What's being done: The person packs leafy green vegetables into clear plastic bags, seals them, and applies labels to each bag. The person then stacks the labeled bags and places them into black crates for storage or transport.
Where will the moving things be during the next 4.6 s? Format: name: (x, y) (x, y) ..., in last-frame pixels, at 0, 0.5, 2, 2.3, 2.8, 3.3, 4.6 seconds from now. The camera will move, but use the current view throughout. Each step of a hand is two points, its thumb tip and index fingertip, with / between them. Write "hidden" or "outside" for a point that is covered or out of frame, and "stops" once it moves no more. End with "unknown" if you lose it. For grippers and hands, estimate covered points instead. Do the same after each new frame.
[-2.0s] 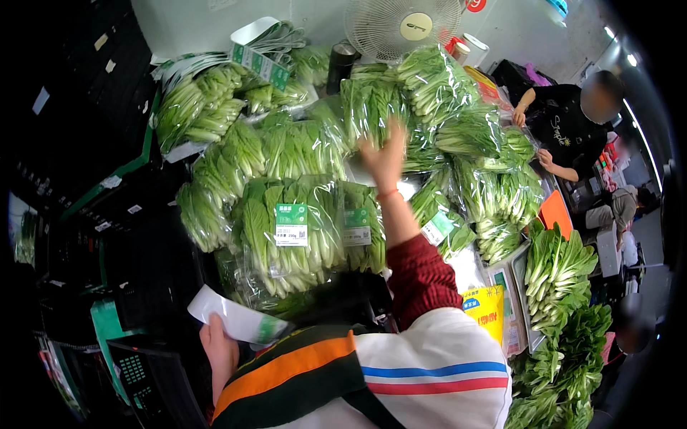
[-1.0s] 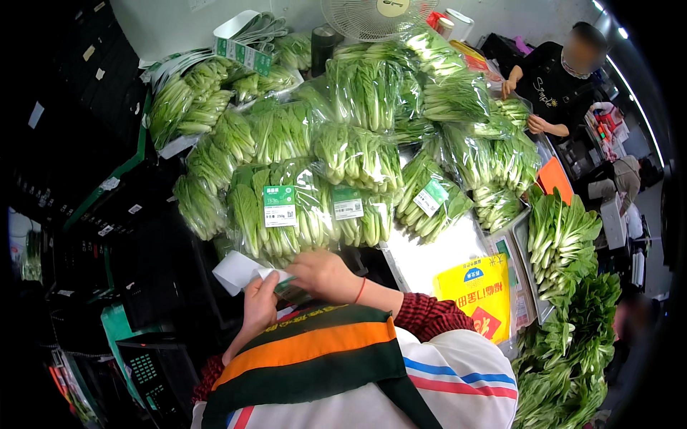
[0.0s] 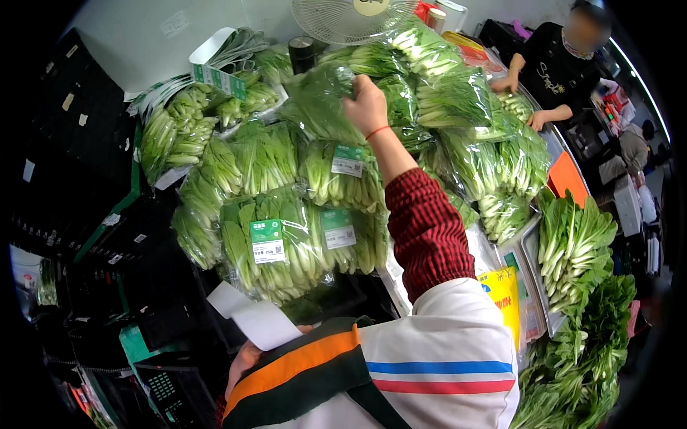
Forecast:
strip of green and white labels: (255, 317) (280, 297) (285, 313) (287, 300) (279, 306) (284, 306) (254, 305)
clear bag of leafy greens: (322, 102) (418, 187) stops
clear bag of leafy greens: (472, 161) (472, 161) (521, 114) (324, 180) (345, 208) stops
left hand: (271, 333)/(283, 332) (287, 297)/(300, 297) (308, 333)/(327, 323) (275, 292)/(287, 285) (271, 291)/(280, 290) (262, 289)/(277, 286) (246, 301)/(255, 293)
right hand: (350, 96)/(361, 83) (367, 251)/(373, 229) (511, 142)/(525, 132) (318, 225)/(315, 193) (298, 309)/(293, 302) (303, 295)/(300, 291) (274, 272)/(261, 261)

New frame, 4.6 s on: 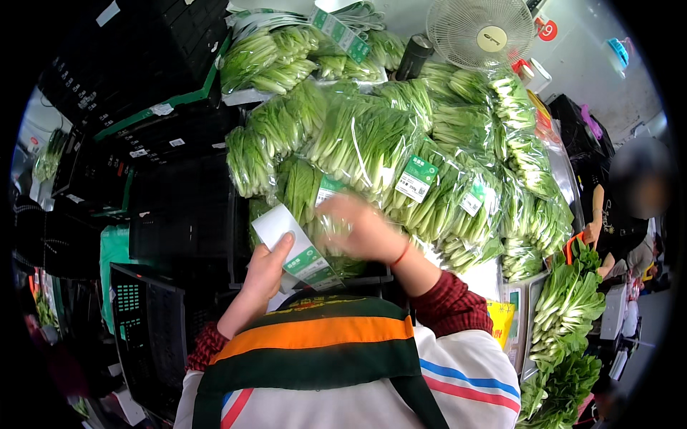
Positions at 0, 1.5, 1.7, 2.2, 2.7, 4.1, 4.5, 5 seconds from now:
strip of green and white labels: (292, 246) (299, 262) (294, 255) (278, 228) (283, 248) (307, 209) (316, 201) (297, 209)
clear bag of leafy greens: (462, 129) (459, 118) (461, 100) (442, 104) stops
clear bag of leafy greens: hidden (536, 164) (536, 164) (536, 164) (536, 164) (490, 119) (451, 137) (451, 137)
left hand: (288, 238)/(295, 235) (298, 301)/(307, 290) (295, 272)/(298, 260) (256, 225)/(276, 221) (263, 218)/(275, 220) (299, 205)/(307, 202) (308, 201)/(315, 200) (283, 195)/(297, 199)
right hand: (336, 219)/(332, 203) (472, 122)/(484, 116) (486, 93)/(496, 81) (297, 251)/(297, 242) (301, 251)/(298, 243) (488, 149)/(494, 143) (346, 225)/(346, 211) (392, 175)/(392, 171)

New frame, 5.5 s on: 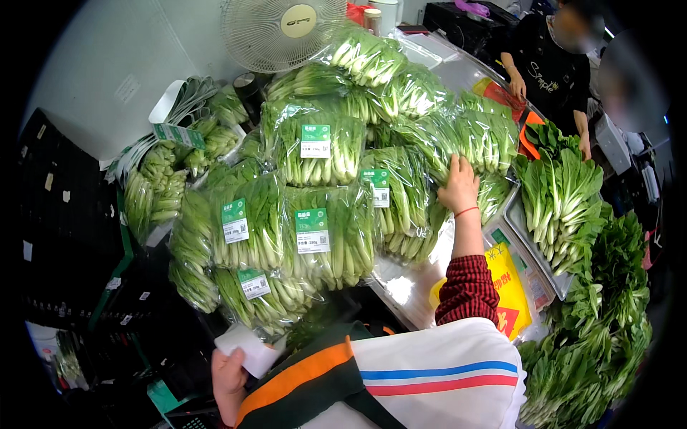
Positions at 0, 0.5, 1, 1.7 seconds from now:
strip of green and white labels: (249, 349) (257, 338) (248, 323) (260, 336)
clear bag of leafy greens: (437, 143) (419, 117) (319, 152) (319, 152)
left hand: (237, 350)/(247, 337) (264, 344)/(270, 335) (245, 313)/(254, 307) (214, 333)/(222, 320)
right hand: (448, 175)/(452, 154) (428, 138)/(437, 142) (279, 315)/(267, 310) (424, 139)/(428, 112)

